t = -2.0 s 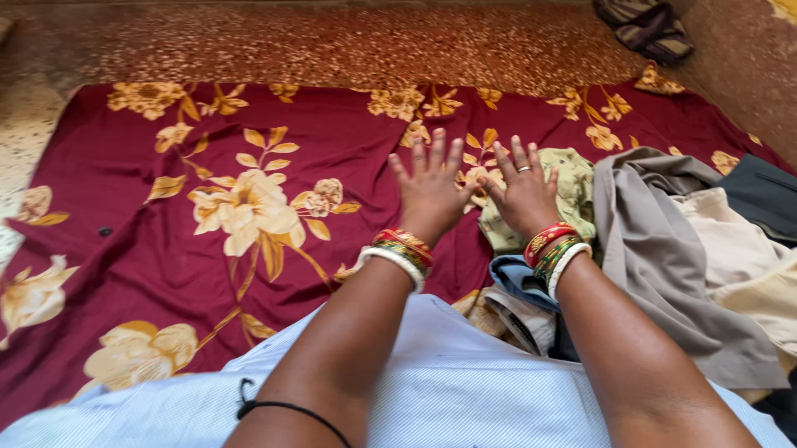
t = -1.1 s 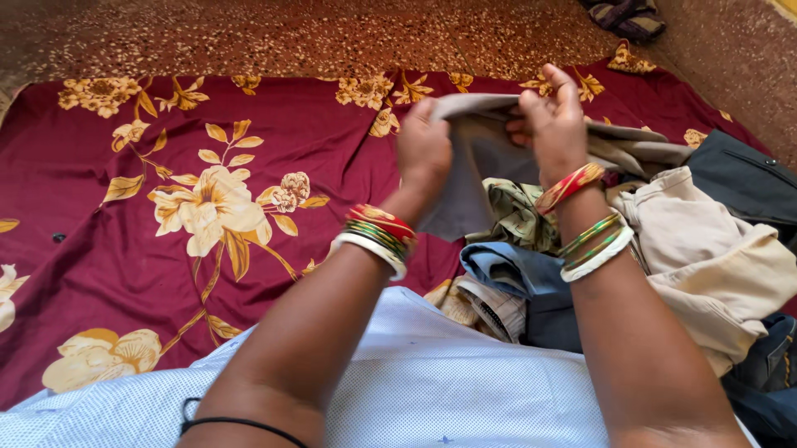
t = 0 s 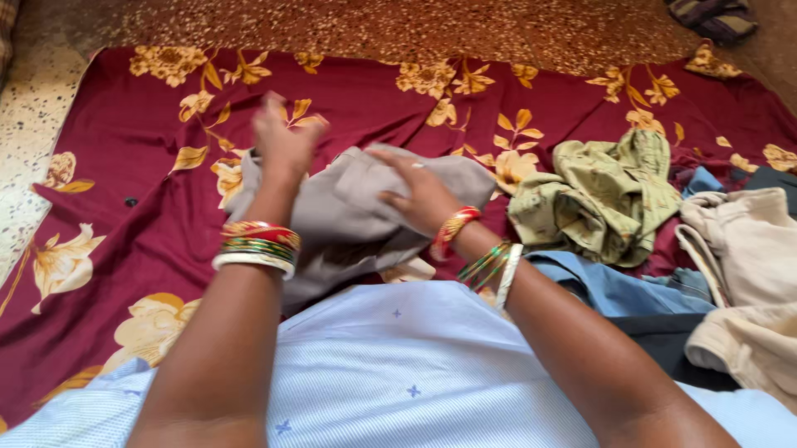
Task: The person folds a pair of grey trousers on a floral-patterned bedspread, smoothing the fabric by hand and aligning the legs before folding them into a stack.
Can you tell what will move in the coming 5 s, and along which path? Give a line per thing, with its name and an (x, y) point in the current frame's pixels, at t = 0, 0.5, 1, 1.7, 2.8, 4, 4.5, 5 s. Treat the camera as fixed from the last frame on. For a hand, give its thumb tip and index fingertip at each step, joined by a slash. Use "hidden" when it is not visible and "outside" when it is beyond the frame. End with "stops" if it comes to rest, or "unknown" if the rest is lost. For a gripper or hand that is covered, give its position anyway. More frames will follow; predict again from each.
grey trousers: (355, 209) (364, 225) (394, 208) (392, 214) (377, 161) (379, 208) (380, 206) (378, 165)
left hand: (322, 120)/(273, 93) (345, 229)/(335, 210) (357, 211)/(318, 174) (382, 191)/(395, 141) (274, 98)/(192, 71) (392, 157)/(391, 151) (389, 143)/(391, 131) (313, 61)/(314, 51)
right hand: (378, 199)/(373, 151) (470, 245)/(477, 230) (583, 201)/(603, 196) (444, 185)/(450, 173) (517, 109)/(500, 81) (404, 178)/(415, 152) (416, 176)/(433, 160) (521, 159)/(509, 155)

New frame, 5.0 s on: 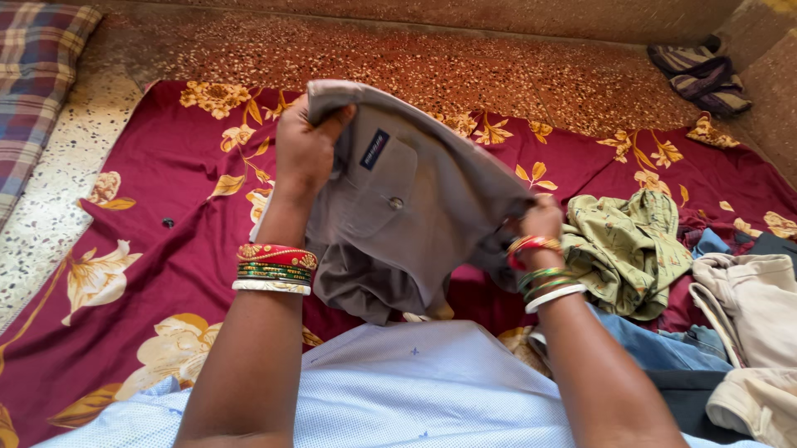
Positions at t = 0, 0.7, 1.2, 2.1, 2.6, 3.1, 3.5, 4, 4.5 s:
grey trousers: (405, 205) (412, 234) (413, 224) (383, 219) (384, 232) (417, 264) (450, 255) (488, 223) (406, 231)
left hand: (351, 108)/(352, 98) (426, 177)/(421, 162) (373, 237)/(365, 209) (343, 165)/(352, 148) (354, 180)/(361, 159) (428, 220)/(432, 224) (468, 223)/(444, 136) (473, 223)/(464, 165) (351, 157)/(356, 159)
right hand: (537, 202)/(526, 197) (432, 208)/(438, 154) (462, 170)/(470, 157) (404, 243)/(387, 232) (415, 279)/(393, 237) (454, 199)/(445, 179) (494, 160)/(487, 160) (598, 123)/(583, 119) (450, 187)/(445, 159)

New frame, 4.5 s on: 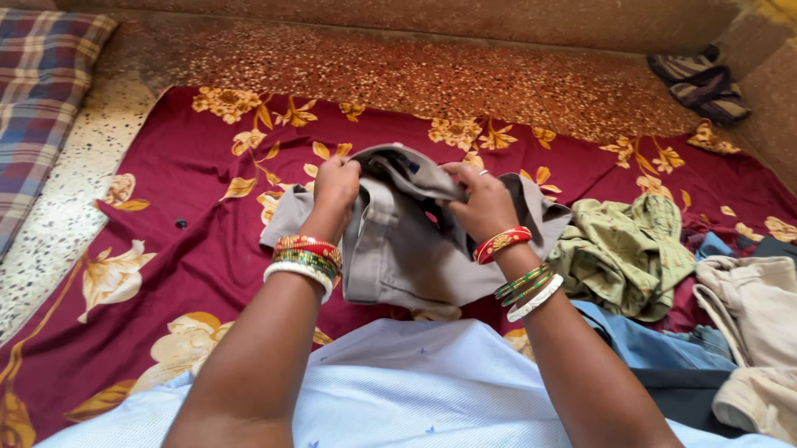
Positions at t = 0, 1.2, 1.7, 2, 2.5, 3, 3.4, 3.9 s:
grey trousers: (411, 236) (423, 194) (403, 235) (410, 222) (407, 228) (380, 225) (380, 225) (393, 219)
left hand: (357, 163)/(361, 165) (367, 133)/(381, 109) (408, 183)/(378, 140) (406, 211)/(389, 170) (388, 164)/(390, 168) (337, 154)/(347, 160) (346, 150)/(357, 152) (371, 183)/(350, 156)
right hand: (455, 193)/(450, 165) (501, 128)/(493, 99) (424, 186)/(433, 162) (435, 201)/(449, 166) (410, 188)/(408, 168) (406, 226)/(392, 181) (396, 216)/(390, 178) (430, 181)/(421, 178)

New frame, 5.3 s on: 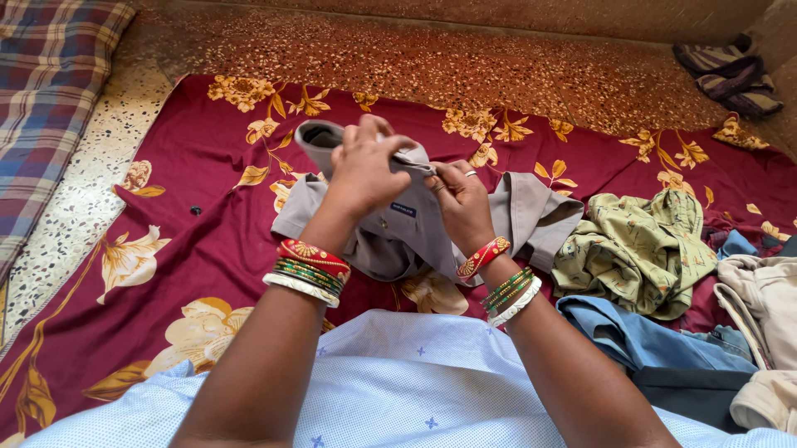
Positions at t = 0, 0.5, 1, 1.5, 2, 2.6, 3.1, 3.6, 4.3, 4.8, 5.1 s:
grey trousers: (411, 221) (402, 229) (399, 240) (398, 240) (398, 242) (391, 228) (376, 220) (374, 217) (404, 161) (383, 200) (383, 203)
left hand: (403, 177)/(410, 146) (396, 186)/(388, 180) (402, 195)/(396, 193) (387, 182)/(381, 182) (415, 208)/(402, 192) (344, 166)/(352, 155) (325, 140)/(329, 127) (338, 138)/(340, 125) (316, 95)/(315, 82) (280, 122)/(278, 109) (260, 141)/(244, 112)
right hand: (426, 179)/(423, 165) (413, 198)/(421, 189) (411, 215)/(415, 206) (410, 216)/(413, 209) (422, 206)/(422, 200) (411, 252)/(419, 230) (425, 196)/(403, 194) (407, 201)/(393, 207) (515, 149)/(510, 143) (431, 225)/(439, 205) (424, 213)/(431, 208)

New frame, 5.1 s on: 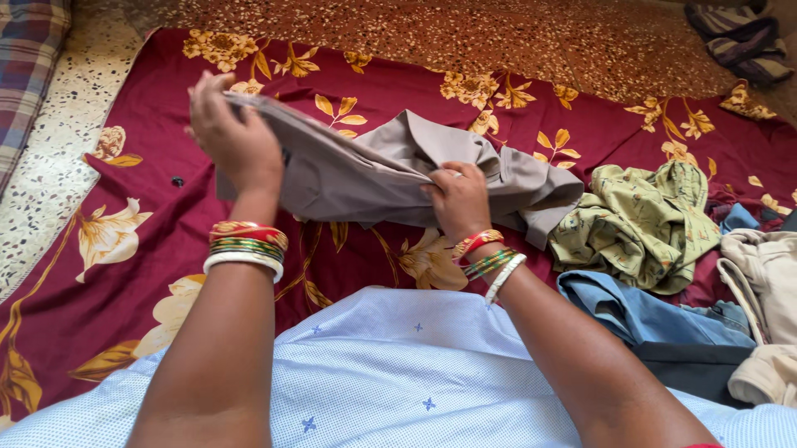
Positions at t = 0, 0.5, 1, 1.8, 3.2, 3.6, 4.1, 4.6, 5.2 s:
grey trousers: (380, 174) (389, 189) (381, 176) (386, 171) (387, 180) stops
left hand: (249, 107)/(231, 75) (378, 196)/(382, 184) (357, 155)/(358, 149) (346, 114)/(353, 104) (358, 124)/(360, 121) (348, 123)/(349, 118) (347, 120)/(351, 112) (342, 121)/(347, 117) (385, 161)/(387, 113)
right hand: (422, 186)/(430, 181) (428, 184)/(431, 196) (507, 132)/(493, 120) (533, 172)/(521, 156) (433, 228)/(446, 213) (465, 205)/(465, 185) (458, 204)/(455, 198) (452, 213)/(458, 207) (467, 161)/(473, 155)

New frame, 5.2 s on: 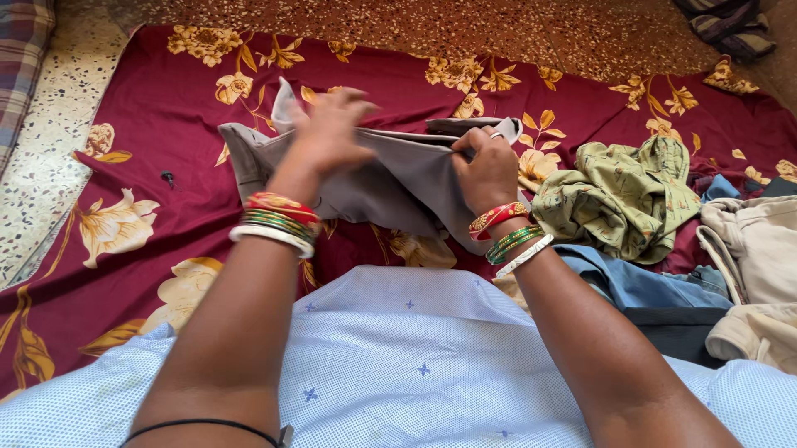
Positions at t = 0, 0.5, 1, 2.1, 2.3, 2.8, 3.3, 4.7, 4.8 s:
grey trousers: (380, 177) (387, 175) (411, 157) (400, 184) (418, 170) (398, 200) (396, 201) (406, 142) (406, 123)
left hand: (372, 157)/(373, 109) (393, 120)/(394, 115) (378, 80)/(377, 70) (364, 112)/(363, 102) (367, 108)/(369, 99) (366, 123)/(375, 110) (392, 133)/(398, 121) (329, 63)/(336, 52) (311, 50)/(317, 34)
right hand: (454, 155)/(459, 149) (453, 151)/(457, 130) (633, 94)/(625, 83) (465, 183)/(471, 174) (507, 133)/(526, 126) (446, 171)/(448, 172) (448, 169)/(460, 159) (515, 110)/(527, 105) (523, 87)/(535, 82)

